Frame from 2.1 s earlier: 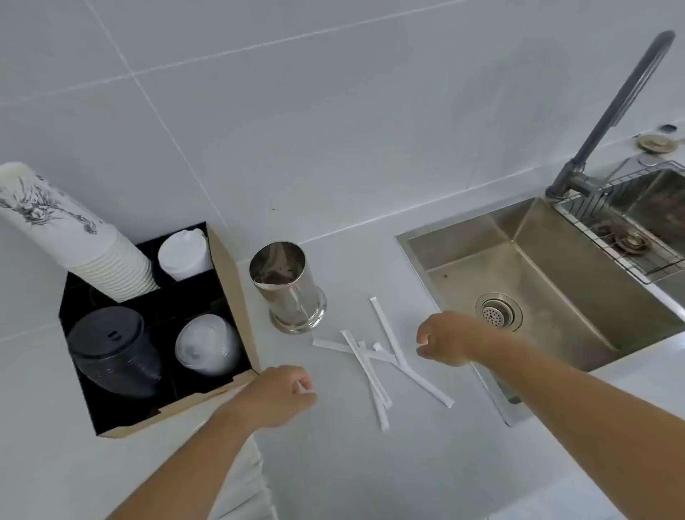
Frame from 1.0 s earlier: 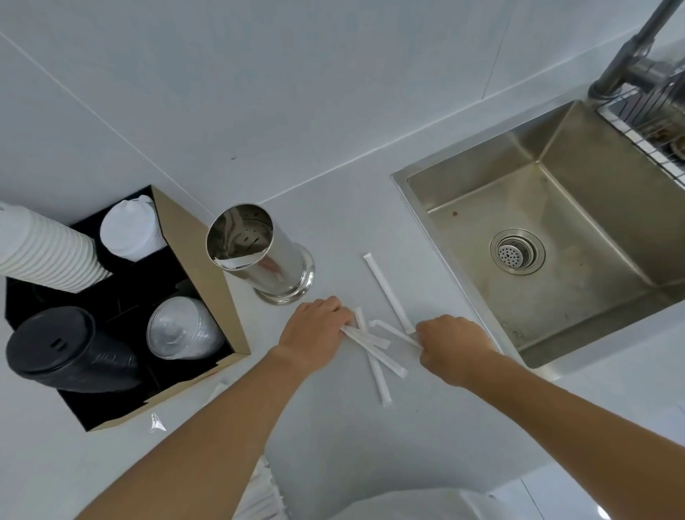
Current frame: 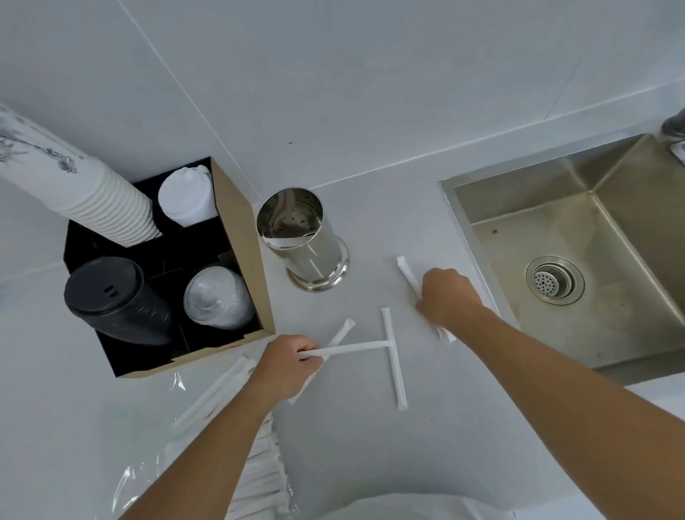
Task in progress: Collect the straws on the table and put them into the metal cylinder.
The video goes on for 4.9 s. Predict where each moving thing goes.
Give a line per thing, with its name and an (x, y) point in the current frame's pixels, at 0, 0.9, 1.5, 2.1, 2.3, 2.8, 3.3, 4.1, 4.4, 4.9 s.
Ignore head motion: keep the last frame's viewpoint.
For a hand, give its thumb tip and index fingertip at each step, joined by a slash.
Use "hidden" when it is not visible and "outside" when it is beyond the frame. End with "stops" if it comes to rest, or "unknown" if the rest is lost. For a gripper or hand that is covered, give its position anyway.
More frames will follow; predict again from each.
small bunch of paper-wrapped straws: (332, 354) (321, 368) (326, 366) (330, 365) (331, 363) (302, 318) (231, 194) (269, 193) (277, 210) (276, 232)
small bunch of paper-wrapped straws: (422, 296) (403, 342) (412, 344) (410, 315) (407, 300) (385, 223) (324, 138) (299, 187) (306, 195) (300, 238)
left hand: (320, 355)/(314, 367) (316, 373)/(315, 387) (319, 373)/(320, 373) (320, 375)/(320, 369) (318, 376)/(320, 372) (296, 350)/(295, 367) (241, 220)/(250, 218) (284, 209)/(286, 214) (286, 215)/(290, 210) (266, 231)/(271, 216)
right hand: (430, 301)/(431, 300) (388, 347)/(405, 334) (417, 347)/(417, 342) (411, 327)/(408, 317) (403, 313)/(402, 304) (376, 242)/(370, 227) (311, 158)/(299, 146) (288, 194)/(285, 195) (293, 196)/(291, 202) (294, 206)/(277, 205)

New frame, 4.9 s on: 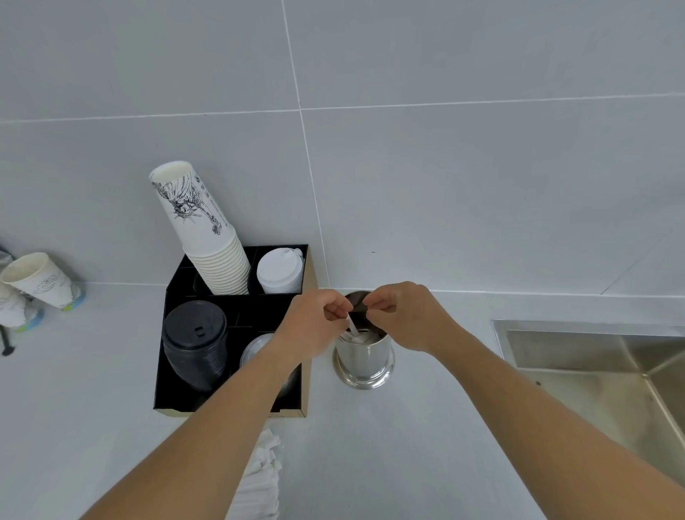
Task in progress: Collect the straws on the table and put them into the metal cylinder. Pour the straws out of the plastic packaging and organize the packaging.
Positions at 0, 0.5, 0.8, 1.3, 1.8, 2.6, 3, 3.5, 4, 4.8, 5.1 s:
clear plastic bag: (257, 480) (257, 480) (257, 480) (257, 480) (257, 480) outside outside outside outside outside outside
large bundle of paper-wrapped straws: (260, 477) (260, 477) (260, 477) (260, 477) (260, 477) outside outside outside outside outside outside
left hand: (343, 323)/(352, 312) (292, 350)/(300, 349) (206, 431)/(218, 428) (102, 513)/(109, 514) (82, 519)/(84, 515) outside outside outside outside (313, 450)/(328, 442) (316, 443)/(333, 434)
right hand: (376, 312)/(361, 306) (381, 313)/(371, 311) (378, 370)/(364, 374) (326, 473)/(318, 475) outside outside outside outside outside outside outside

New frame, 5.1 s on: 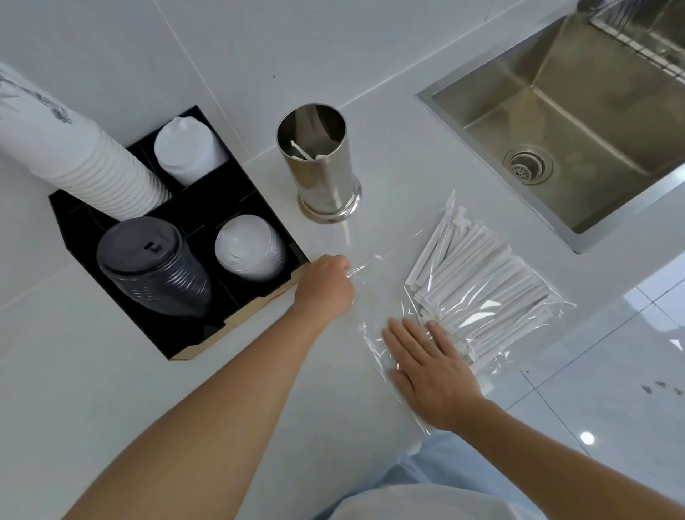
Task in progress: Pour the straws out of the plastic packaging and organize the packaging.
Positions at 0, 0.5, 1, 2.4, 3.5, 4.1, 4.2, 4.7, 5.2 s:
clear plastic bag: (447, 306) (444, 302) (442, 302) (445, 305) (444, 307) (438, 301) (438, 301) (435, 306) (427, 314)
left hand: (339, 277)/(347, 264) (344, 278)/(350, 282) (340, 289)/(342, 292) (357, 302)/(362, 267) (365, 316)/(372, 324) (375, 331)/(381, 335) (372, 337)/(371, 347) (331, 374)/(330, 382) (319, 387)/(327, 374)
right hand: (393, 368)/(391, 333) (390, 370)/(388, 331) (390, 369)/(388, 330) (398, 377)/(393, 339) (413, 396)/(416, 349) (438, 376)/(423, 345) (440, 378)/(425, 348) (438, 373)/(425, 346) (429, 375)/(423, 349)

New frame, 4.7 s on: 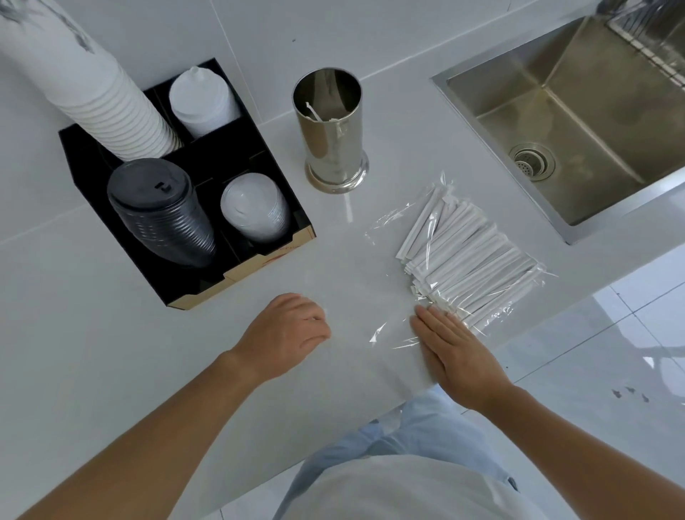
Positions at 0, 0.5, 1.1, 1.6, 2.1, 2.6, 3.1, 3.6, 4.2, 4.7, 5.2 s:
clear plastic bag: (428, 281) (417, 289) (412, 298) (411, 299) (399, 297) (412, 294) (425, 296) (423, 298) (399, 293) (373, 254) (331, 162)
large bundle of paper-wrapped straws: (469, 263) (464, 265) (455, 271) (456, 267) (446, 267) (454, 278) (458, 281) (460, 281) (456, 279) (436, 251) (422, 165)
left hand: (323, 333)/(321, 342) (311, 341)/(319, 334) (329, 356)/(313, 348) (330, 355)/(313, 346) (294, 330)/(290, 332) (323, 365)/(338, 368) (391, 380)/(391, 373) (401, 375)/(407, 375) (381, 374)/(390, 373) (340, 322)/(344, 319) (295, 244)/(307, 243)
right hand: (425, 342)/(415, 318) (416, 343)/(412, 321) (373, 375)/(387, 340) (381, 375)/(386, 370) (382, 320)/(375, 314) (407, 224)/(391, 213) (394, 223)/(391, 215) (403, 219)/(408, 221) (427, 201)/(435, 203) (442, 162)/(447, 169) outside/(453, 2)

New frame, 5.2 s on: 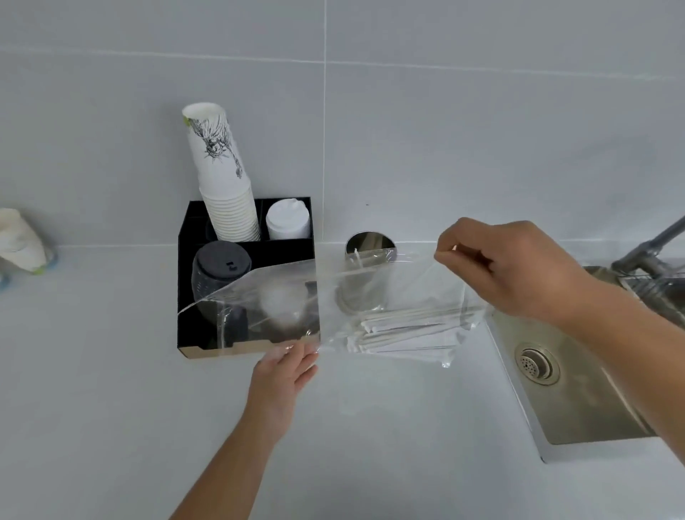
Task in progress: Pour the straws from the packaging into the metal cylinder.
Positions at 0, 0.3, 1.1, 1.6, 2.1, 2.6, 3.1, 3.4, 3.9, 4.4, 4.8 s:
clear plastic bag: (348, 302) (346, 251) (431, 210) (448, 202) (447, 175) (501, 203) (520, 202) (544, 212) (517, 215) (498, 203) (490, 193)
large bundle of paper-wrapped straws: (409, 332) (407, 305) (423, 285) (441, 280) (455, 262) (500, 283) (527, 283) (545, 287) (534, 286) (524, 272) (521, 260)
left hand: (300, 344)/(309, 348) (326, 298)/(351, 290) (377, 254)/(417, 248) (406, 250)/(439, 242) (437, 229)/(455, 225) (384, 224)/(406, 222) (356, 218)/(371, 217) (367, 230)/(387, 227) (426, 249)/(454, 256) (428, 244)/(460, 247) (427, 240)/(464, 237)
right hand: (443, 248)/(444, 255) (443, 175)/(450, 184) (474, 119)/(495, 155) (509, 99)/(520, 138) (597, 169)/(609, 125) (595, 246)/(575, 251) (623, 238)/(604, 251) (627, 232)/(608, 245) (597, 214)/(584, 230) (578, 182)/(562, 198) (570, 151)/(552, 179)

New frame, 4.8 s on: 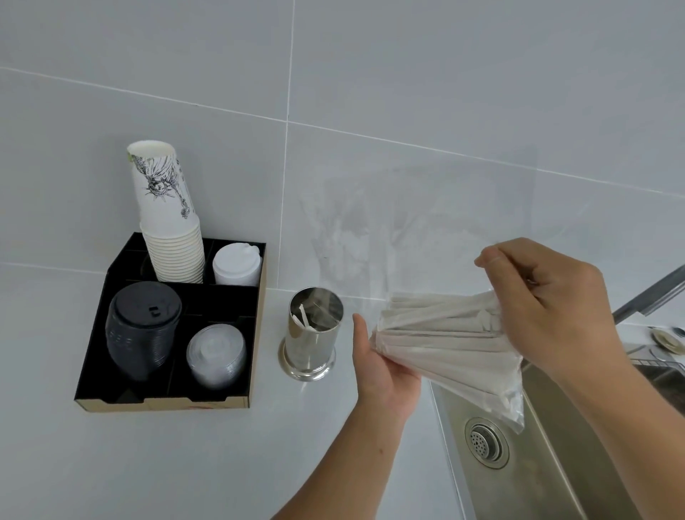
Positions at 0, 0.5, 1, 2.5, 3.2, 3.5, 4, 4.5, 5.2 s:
clear plastic bag: (426, 273) (409, 273) (397, 270) (351, 225) (339, 219) (339, 211) (341, 220) (342, 214) (365, 179)
large bundle of paper-wrapped straws: (452, 348) (434, 345) (426, 341) (346, 292) (331, 283) (329, 283) (324, 288) (324, 294) (328, 295)
left hand: (366, 310)/(407, 310) (356, 307)/(389, 302) (353, 304)/(381, 303) (341, 297)/(363, 294) (338, 295)/(348, 291) (328, 296)/(349, 300) (330, 296)/(343, 294) (339, 293)/(346, 288) (344, 299)/(366, 298)
right hand: (491, 251)/(477, 274) (472, 247)/(459, 267) (464, 235)/(453, 257) (386, 154)/(389, 179) (365, 202)/(368, 179) (376, 156)/(375, 171) (376, 159)/(371, 174) (395, 156)/(388, 170) (432, 108)/(425, 124)

